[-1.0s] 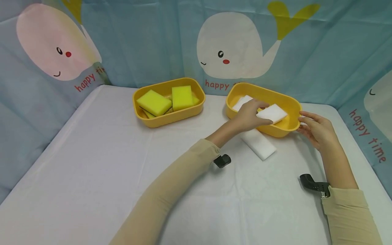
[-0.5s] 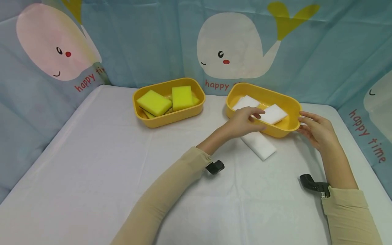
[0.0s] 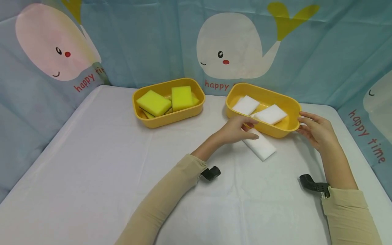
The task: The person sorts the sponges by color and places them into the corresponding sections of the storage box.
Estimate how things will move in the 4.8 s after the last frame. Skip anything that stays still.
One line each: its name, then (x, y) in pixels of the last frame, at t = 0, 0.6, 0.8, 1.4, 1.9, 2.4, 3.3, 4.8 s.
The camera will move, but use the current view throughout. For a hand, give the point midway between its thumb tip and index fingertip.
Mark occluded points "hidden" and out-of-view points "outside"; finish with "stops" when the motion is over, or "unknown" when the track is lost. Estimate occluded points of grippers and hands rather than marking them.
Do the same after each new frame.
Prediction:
white rectangular sponge: (260, 145) (260, 145) (260, 145) (260, 148) (260, 148) (260, 147) (262, 140) (263, 110)
left hand: (255, 130) (250, 135) (249, 136) (247, 141) (247, 142) (247, 141) (248, 135) (248, 105)

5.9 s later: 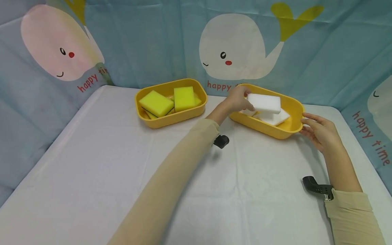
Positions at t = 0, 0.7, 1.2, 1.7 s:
white rectangular sponge: (264, 103) (260, 110) stops
left hand: (250, 100) (246, 101) (243, 102) (231, 101)

